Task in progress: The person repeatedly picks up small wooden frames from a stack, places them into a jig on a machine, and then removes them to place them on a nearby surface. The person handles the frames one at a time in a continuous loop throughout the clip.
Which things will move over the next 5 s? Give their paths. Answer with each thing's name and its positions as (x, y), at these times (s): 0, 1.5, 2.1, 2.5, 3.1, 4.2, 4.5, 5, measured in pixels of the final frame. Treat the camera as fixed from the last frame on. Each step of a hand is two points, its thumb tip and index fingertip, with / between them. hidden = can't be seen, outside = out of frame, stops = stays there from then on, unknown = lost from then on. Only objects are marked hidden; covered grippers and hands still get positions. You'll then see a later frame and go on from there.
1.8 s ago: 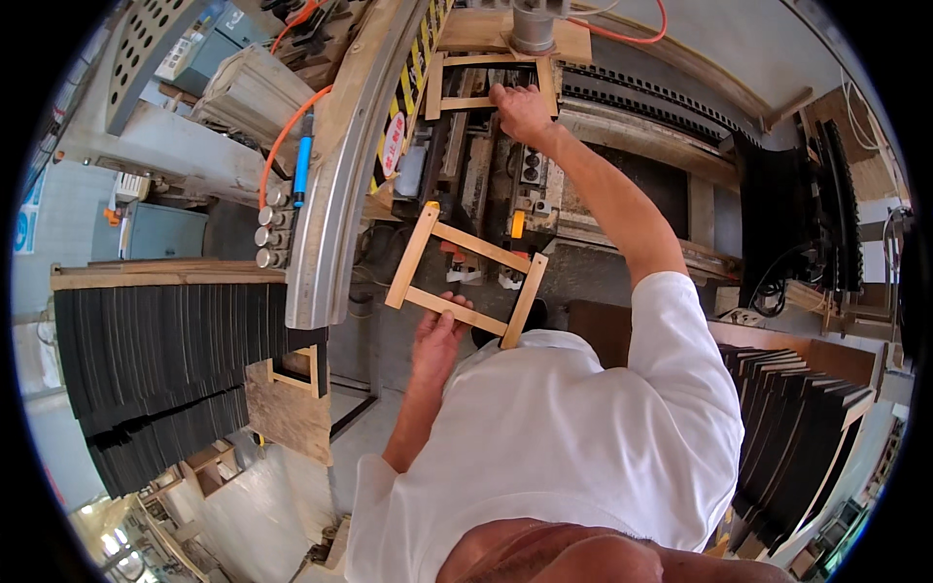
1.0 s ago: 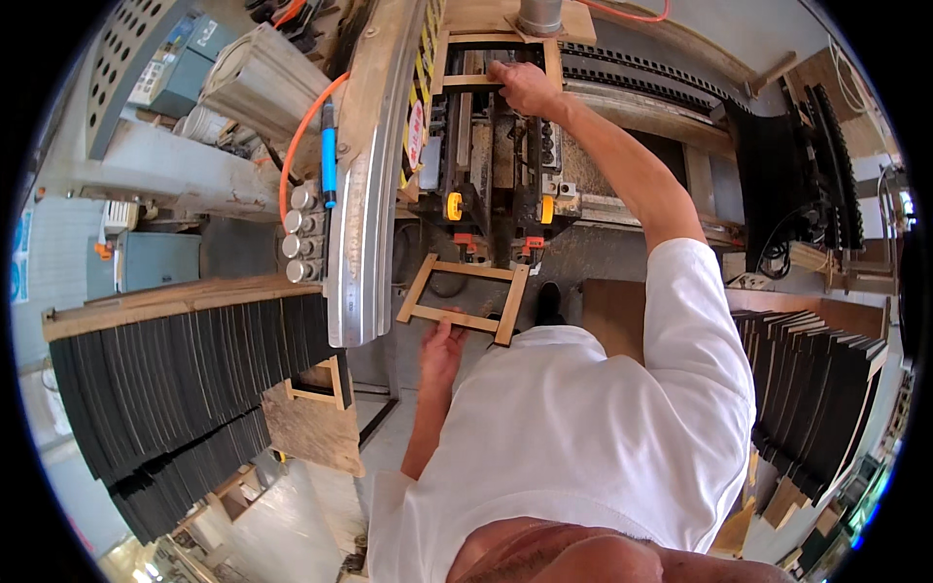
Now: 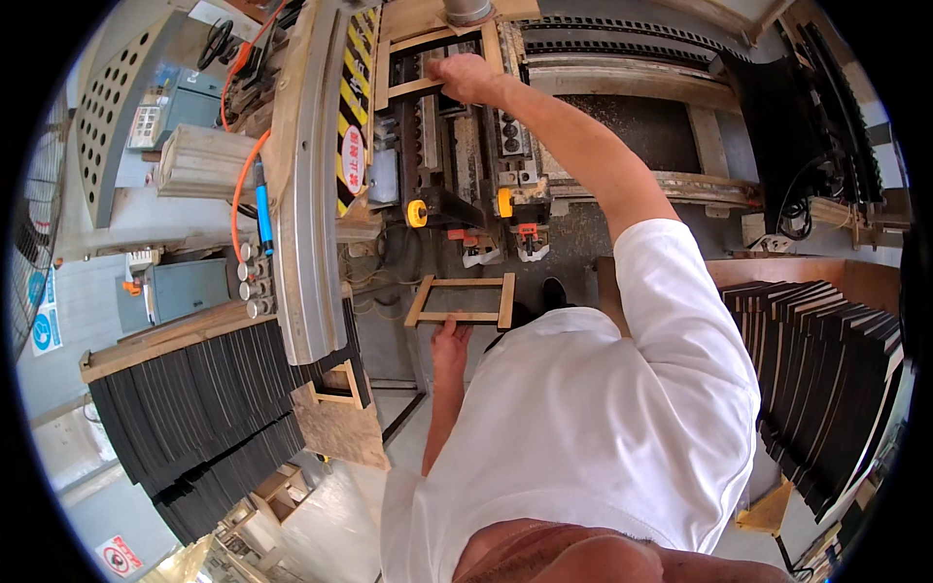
small wooden frame: (461, 302) (394, 389) (319, 416) (322, 383) (329, 387) stops
small wooden frame: (437, 64) (435, 57) (432, 80) (432, 80) (432, 80) (432, 80) (437, 64) (439, 136)
small wooden frame: hidden hidden hidden hidden hidden (785, 393) (672, 256) (463, 110)
left hand: (451, 318)/(455, 312) (418, 382)/(419, 379) (340, 411)/(340, 406) (345, 386)/(344, 386) (426, 383)/(431, 382) (437, 94)/(450, 99) (434, 74)/(447, 81) (457, 148)/(461, 145)
right hand: (449, 84)/(437, 76) (450, 80)/(439, 58) (451, 305)/(446, 301) (528, 334)/(525, 333) (741, 378)/(762, 365) (727, 452)/(734, 463) (647, 316)/(653, 311) (466, 144)/(467, 131)

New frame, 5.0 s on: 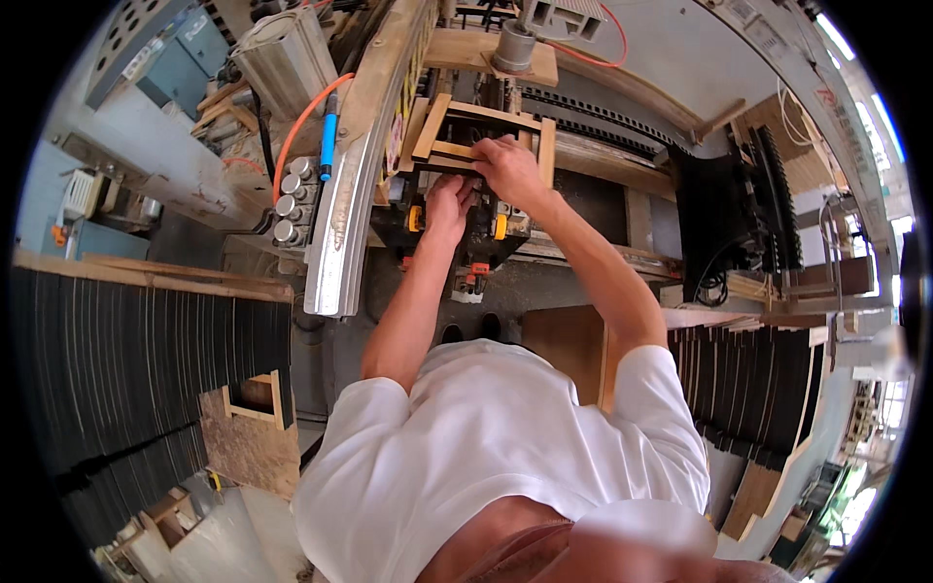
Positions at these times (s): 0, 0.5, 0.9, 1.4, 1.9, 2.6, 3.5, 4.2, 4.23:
small wooden frame: (466, 152) (462, 170) (474, 254) (433, 299) (403, 329) (426, 319) (397, 348) (257, 422) (255, 418)
small wooden frame: (485, 138) (469, 117) (455, 101) (461, 94) (461, 93) (459, 97) (462, 94) (473, 107) (473, 107)
left hand: (455, 174)/(458, 171) (442, 190)/(444, 181) (443, 298)/(441, 282) (414, 337)/(411, 322) (388, 353)/(389, 344) (401, 341)/(402, 335) (392, 362)/(391, 355) (260, 437)/(260, 431) (255, 433)/(256, 428)
right hand: (478, 167)/(482, 157) (473, 145)/(468, 131) (455, 129)/(451, 118) (459, 118)/(455, 106) (458, 115)/(452, 107) (454, 119)/(448, 110) (462, 112)/(458, 105) (450, 205)/(453, 200) (448, 229)/(449, 225)

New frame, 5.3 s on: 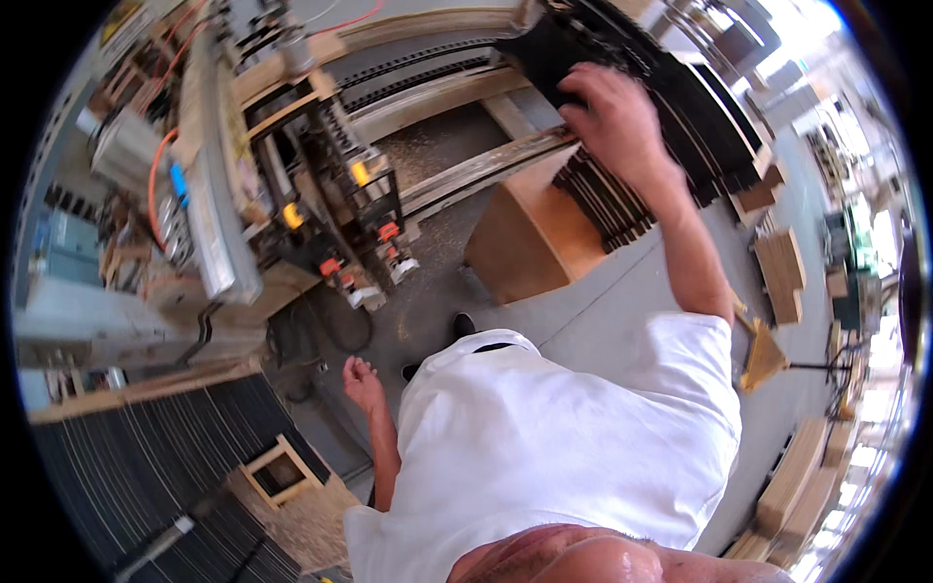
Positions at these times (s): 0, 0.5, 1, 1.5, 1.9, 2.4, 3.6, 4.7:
small wooden frame: (283, 103) (283, 103) (283, 103) (287, 104) (291, 127) (309, 148) (326, 295) (354, 307)
small wooden frame: hidden (713, 91) (579, 46) (398, 75) (303, 116) (293, 104) (285, 99) (281, 98)
left hand: (358, 362)/(354, 356) (362, 249)/(357, 243) (284, 130)/(289, 138) (288, 123)/(298, 129) (320, 162)/(318, 154) (324, 188)/(322, 180) (334, 330)/(333, 322) (360, 315)/(361, 313)
right hand: (571, 107)/(575, 85) (732, 128)/(737, 115) (620, 120)/(620, 98) (438, 115)/(432, 103) (336, 138)/(332, 129) (315, 125)/(309, 117) (301, 119)/(292, 110) (299, 119)/(293, 111)

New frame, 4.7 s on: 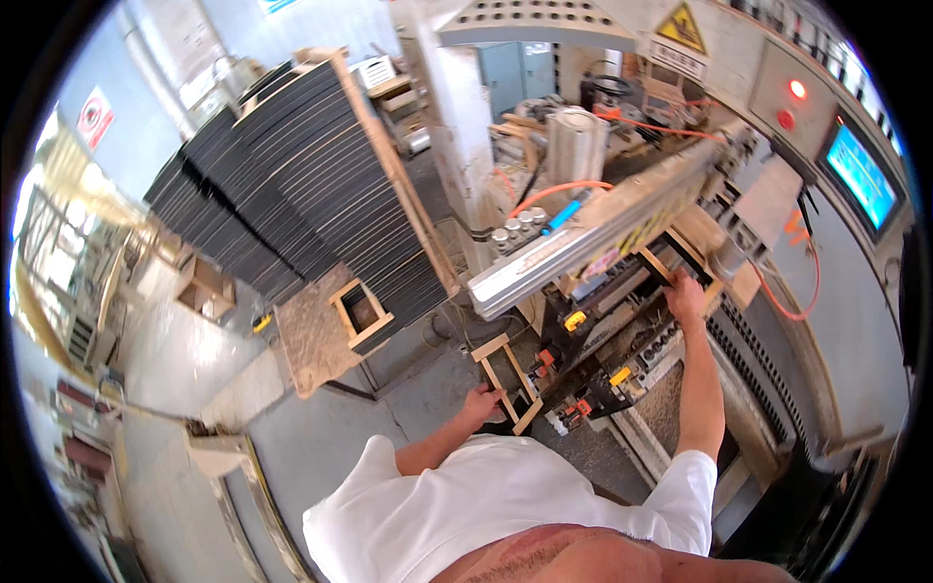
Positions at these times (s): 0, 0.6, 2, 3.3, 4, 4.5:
small wooden frame: (506, 383) (406, 373) (359, 309) stops
small wooden frame: (679, 265) (677, 265) (676, 286) (676, 286) (649, 305) (635, 308)
small wooden frame: hidden hidden hidden outside (674, 341) (651, 302)
left hand: (501, 389)/(503, 389) (399, 386)/(402, 386) (420, 365)/(423, 356) (641, 301)/(641, 299) (627, 319)/(630, 323) (617, 328)/(624, 324)
right hand: (669, 289)/(674, 279) (676, 287)/(681, 278) (536, 423)/(547, 414) outside (657, 386)/(664, 379) (643, 345)/(652, 333)

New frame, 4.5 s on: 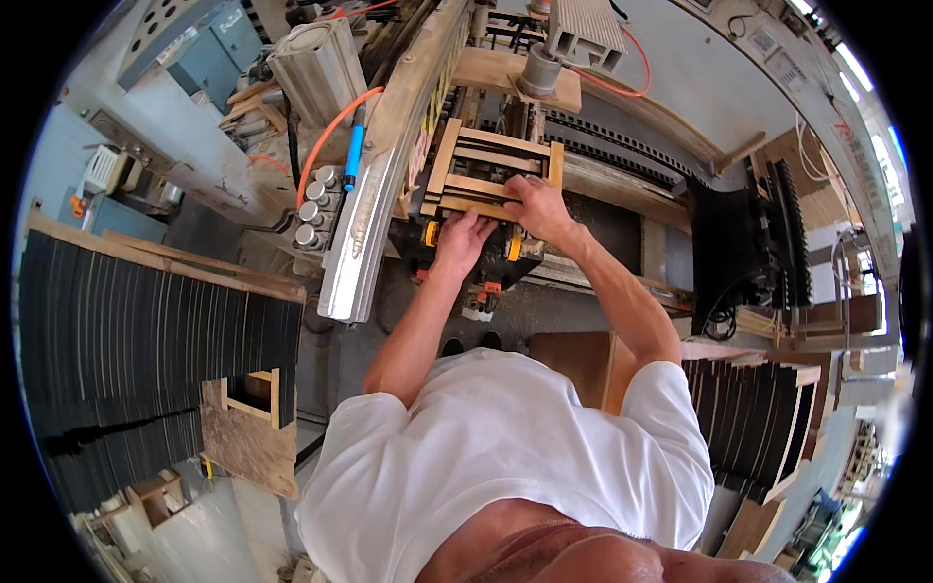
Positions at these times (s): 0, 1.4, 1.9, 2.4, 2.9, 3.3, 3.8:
small wooden frame: (485, 184) (431, 320) (430, 335) (422, 336) (370, 382) (285, 440) (256, 385)
small wooden frame: (496, 166) (493, 115) (501, 110) (489, 111) (486, 110) (487, 116) (506, 128)
left hand: (474, 209)/(477, 200) (404, 343)/(407, 333) (418, 346)/(418, 340) (419, 341)/(416, 340) (377, 393)/(371, 387) (277, 457)/(276, 450) (244, 397)/(248, 401)
right hand: (512, 206)/(512, 190) (501, 141)/(495, 127) (500, 141)/(501, 129) (497, 138)/(496, 127) (497, 135)/(493, 123) (491, 124)/(495, 118) (470, 282)/(471, 275)

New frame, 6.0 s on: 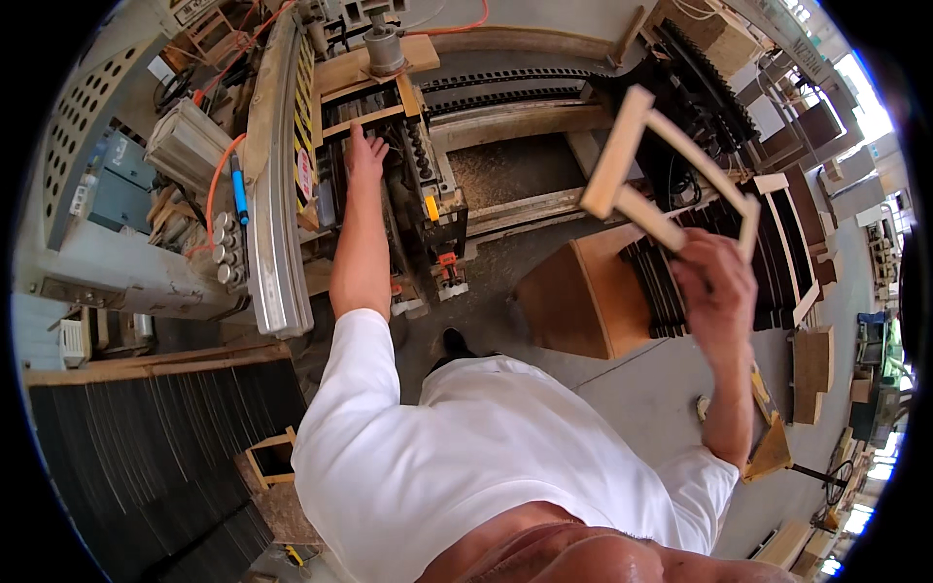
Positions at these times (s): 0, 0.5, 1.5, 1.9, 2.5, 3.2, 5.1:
small wooden frame: (363, 106) (385, 148) (405, 250) (394, 299) (373, 347) (395, 306) (280, 479)
small wooden frame: (674, 182) (442, 146) (365, 115) (360, 109) (360, 107) (363, 103) (349, 136)
left hand: (357, 124)/(359, 133) (388, 173)/(391, 171) (412, 309)/(405, 294) (399, 340)/(396, 329) (383, 370)/(381, 364) (399, 337)/(399, 337) (287, 491)/(288, 484)
right hand: (683, 264)/(691, 251) (466, 185)/(466, 177) (380, 141)/(373, 134) (369, 133)/(361, 126) (373, 129)/(365, 117) (366, 133)/(360, 123) (373, 231)/(374, 228)

